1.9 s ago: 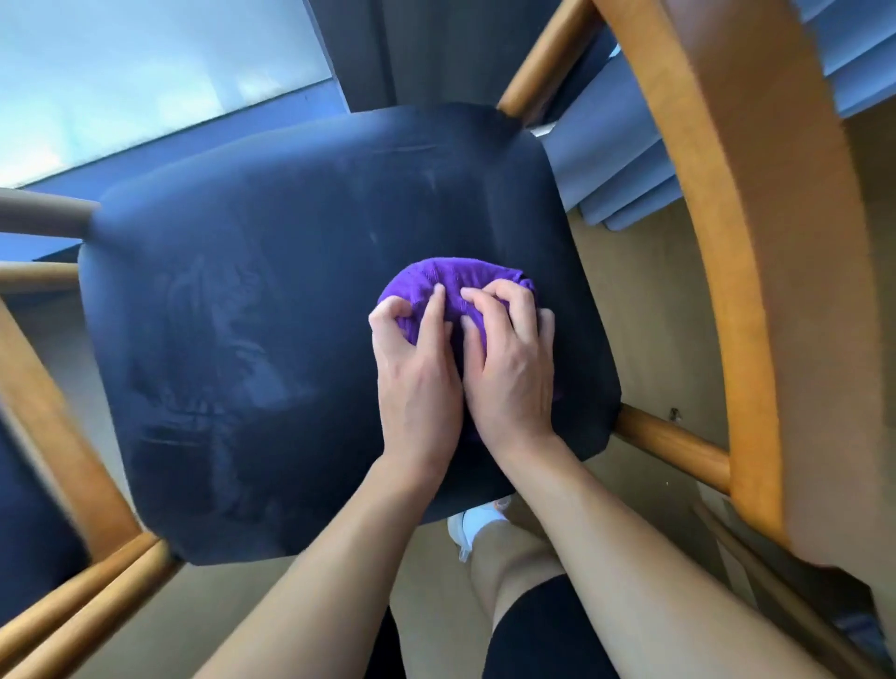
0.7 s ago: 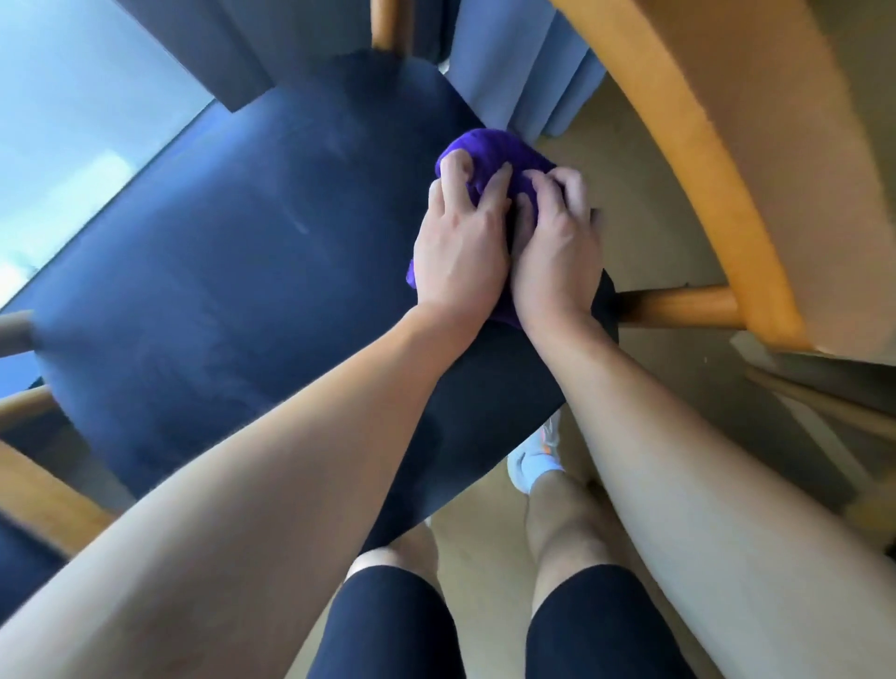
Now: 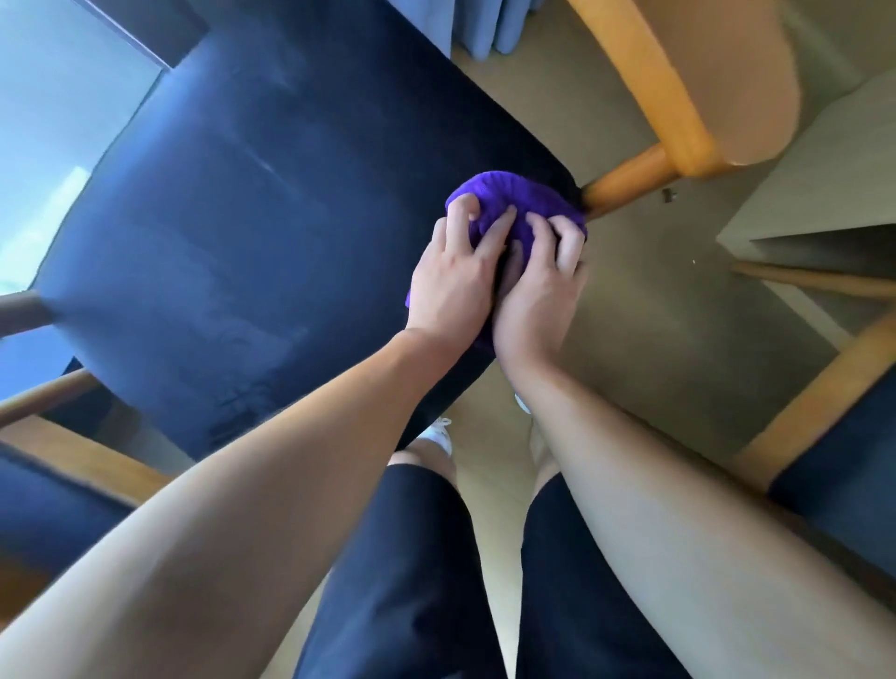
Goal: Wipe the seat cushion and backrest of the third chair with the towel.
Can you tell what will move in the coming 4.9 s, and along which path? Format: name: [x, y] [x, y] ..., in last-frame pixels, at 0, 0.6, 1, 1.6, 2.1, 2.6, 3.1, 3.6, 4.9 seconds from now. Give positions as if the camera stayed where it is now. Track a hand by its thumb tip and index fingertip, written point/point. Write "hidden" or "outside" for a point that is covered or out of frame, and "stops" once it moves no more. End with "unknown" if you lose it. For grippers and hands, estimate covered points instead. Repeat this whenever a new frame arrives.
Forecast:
purple towel: [510, 235] [518, 265] [543, 253] [458, 354] [403, 419] [387, 381] [348, 316] [133, 298] [323, 511]
left hand: [507, 249]/[499, 223] [509, 282]/[512, 245] [539, 254]/[549, 216] [442, 361]/[458, 324] [396, 439]/[396, 406] [365, 401]/[366, 362] [313, 331]/[306, 298] [129, 325]/[94, 310] [351, 509]/[332, 517]
right hand: [524, 246]/[534, 223] [537, 291]/[548, 265] [560, 269]/[577, 248] [469, 369]/[484, 350] [413, 439]/[426, 417] [408, 395]/[404, 367] [342, 338]/[352, 270] [161, 299]/[133, 266] [328, 503]/[311, 522]

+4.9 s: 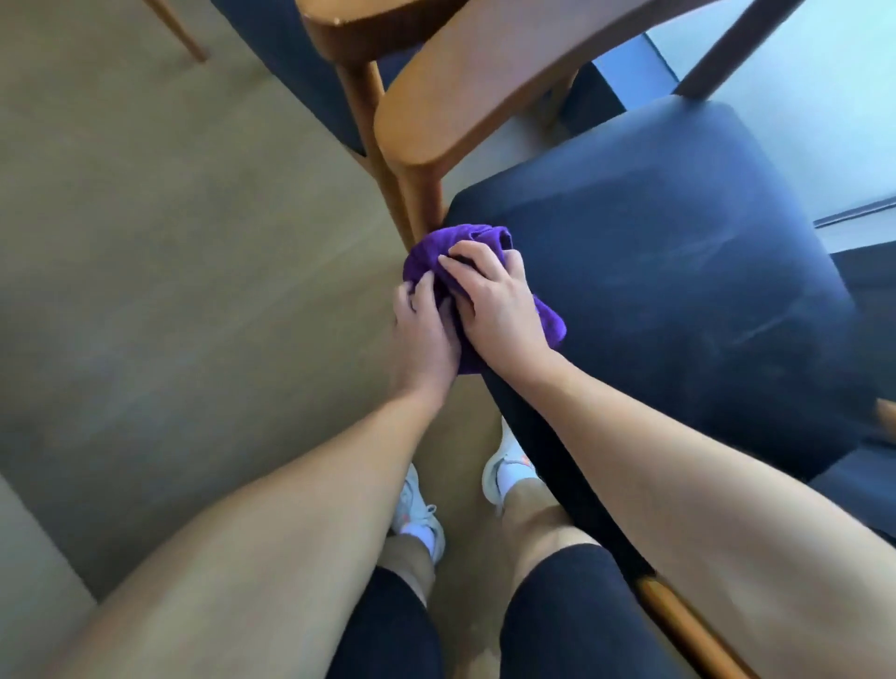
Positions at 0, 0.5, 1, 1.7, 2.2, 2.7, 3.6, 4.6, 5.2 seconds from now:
purple towel: [451, 273] [468, 310] [507, 398] [435, 25] [473, 11] outside outside outside outside
left hand: [440, 297]/[429, 272] [463, 333]/[442, 309] [507, 429]/[488, 404] [435, 120]/[391, 8] [499, 116]/outside [525, 69]/outside outside outside outside
right hand: [467, 286]/[451, 261] [490, 326]/[470, 311] [534, 423]/[513, 404] [477, 89]/outside [518, 55]/outside outside outside outside outside

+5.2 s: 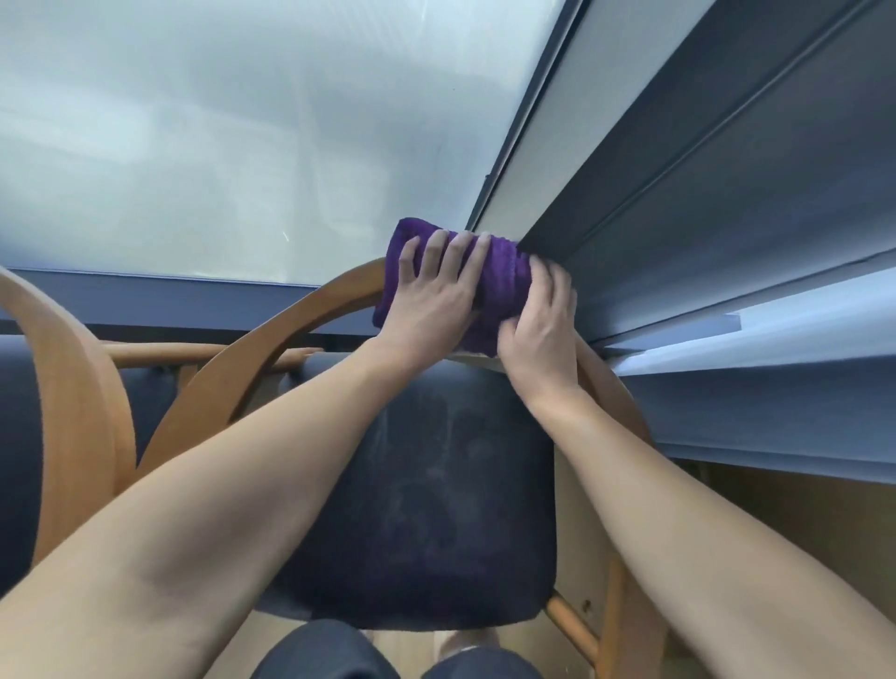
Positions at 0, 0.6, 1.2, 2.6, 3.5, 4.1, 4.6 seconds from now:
purple towel: [476, 280] [458, 271] [567, 352] [525, 315] [565, 360] [618, 453] [614, 456]
left hand: [473, 302]/[475, 235] [387, 313]/[378, 248] [502, 335]/[525, 295] [439, 320]/[458, 270] [515, 346]/[538, 312] [598, 466]/[627, 430] [662, 472]/[656, 444]
right hand: [526, 319]/[537, 264] [418, 309]/[407, 246] [557, 358]/[578, 322] [498, 311]/[497, 276] [565, 372]/[595, 329] [597, 469]/[649, 437] [612, 545]/[670, 541]

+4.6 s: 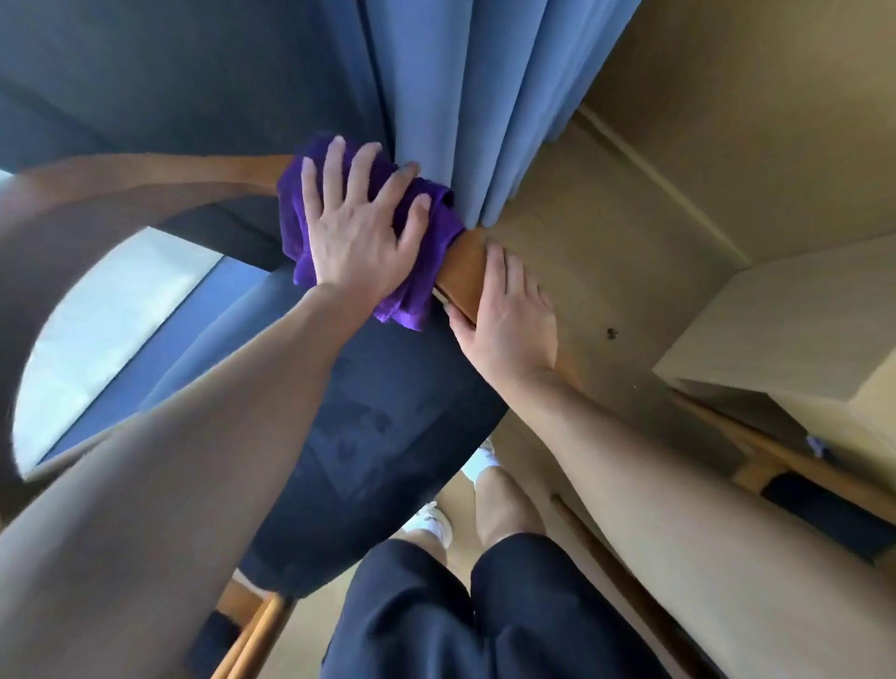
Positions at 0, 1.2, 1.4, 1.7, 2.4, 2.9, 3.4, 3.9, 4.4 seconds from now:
purple towel: [372, 231] [443, 282] [491, 326] [530, 385] [522, 377] [469, 303] [368, 224] [349, 223] [266, 202]
left hand: [415, 198]/[406, 176] [490, 265]/[490, 237] [540, 332]/[541, 300] [583, 393]/[590, 351] [456, 382]/[481, 359] [428, 346]/[441, 327] [353, 260]/[352, 250] [304, 203]/[307, 165] [190, 177]/[194, 146]
right hand: [453, 305]/[499, 247] [503, 369]/[559, 324] [516, 388]/[555, 343] [547, 444]/[618, 389] [509, 402]/[562, 349] [480, 321]/[488, 268] [377, 242]/[371, 177] [352, 215]/[334, 153] [267, 209]/[237, 132]

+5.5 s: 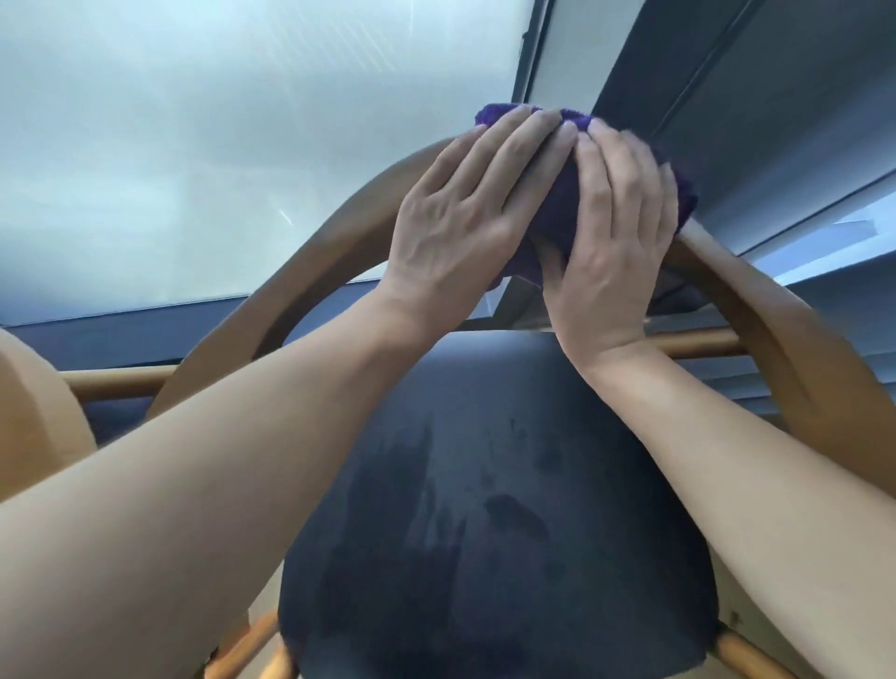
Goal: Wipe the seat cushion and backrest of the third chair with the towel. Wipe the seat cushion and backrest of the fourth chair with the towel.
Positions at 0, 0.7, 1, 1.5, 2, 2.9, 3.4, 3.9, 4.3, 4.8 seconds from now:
purple towel: [560, 196] [382, 220] [317, 263] [173, 445] outside hidden hidden hidden hidden hidden
left hand: [521, 169]/[555, 119] [339, 293]/[299, 206] [288, 327]/[237, 253] [176, 508]/[102, 454] outside unknown
right hand: [569, 201]/[601, 137] [367, 235]/[337, 182] [291, 284]/[272, 238] [210, 471]/[160, 428] outside unknown

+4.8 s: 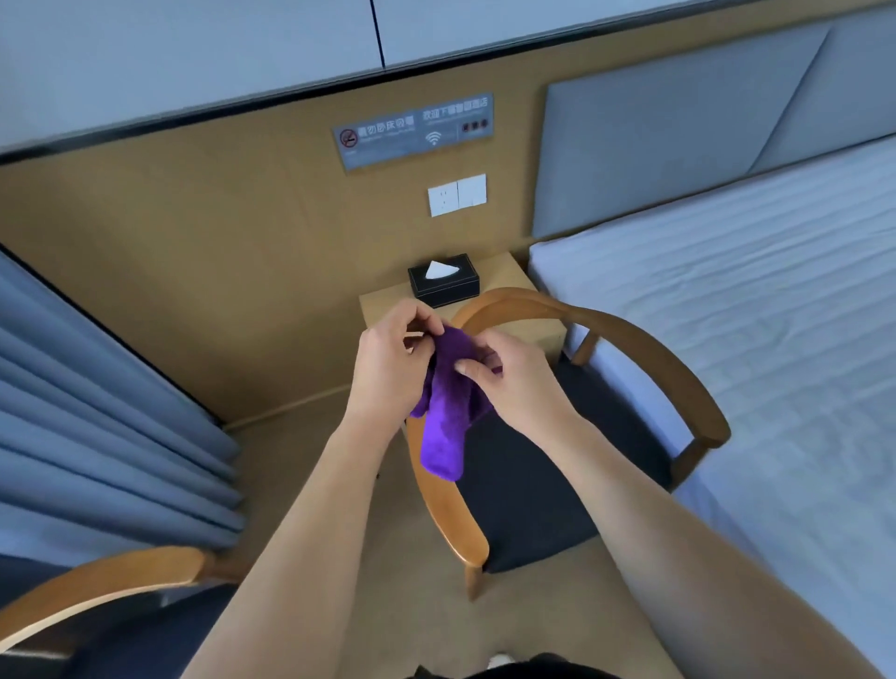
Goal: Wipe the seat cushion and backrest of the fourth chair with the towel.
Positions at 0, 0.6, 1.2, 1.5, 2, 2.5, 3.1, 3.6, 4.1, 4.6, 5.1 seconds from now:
purple towel: [451, 396] [515, 420] [558, 428] [537, 448] [556, 429] [548, 417] [542, 408] [606, 396] [590, 376] [589, 356] [603, 336]
left hand: [409, 349]/[435, 335] [476, 384]/[490, 375] [475, 370]/[509, 359] [505, 365]/[533, 358] [526, 393]/[524, 383] [508, 351]/[517, 345] [536, 352]/[512, 349] [573, 361]/[559, 363] [543, 336]/[551, 333] [559, 313]/[559, 306] [579, 303]/[584, 312]
right hand: [456, 364]/[464, 358] [526, 366]/[520, 378] [599, 370]/[579, 358] [535, 409]/[539, 373] [568, 369]/[568, 365] [565, 385]/[580, 369] [581, 367]/[597, 346] [635, 380]/[624, 353] [613, 344]/[616, 343] [586, 316]/[584, 330] [592, 296]/[593, 298]

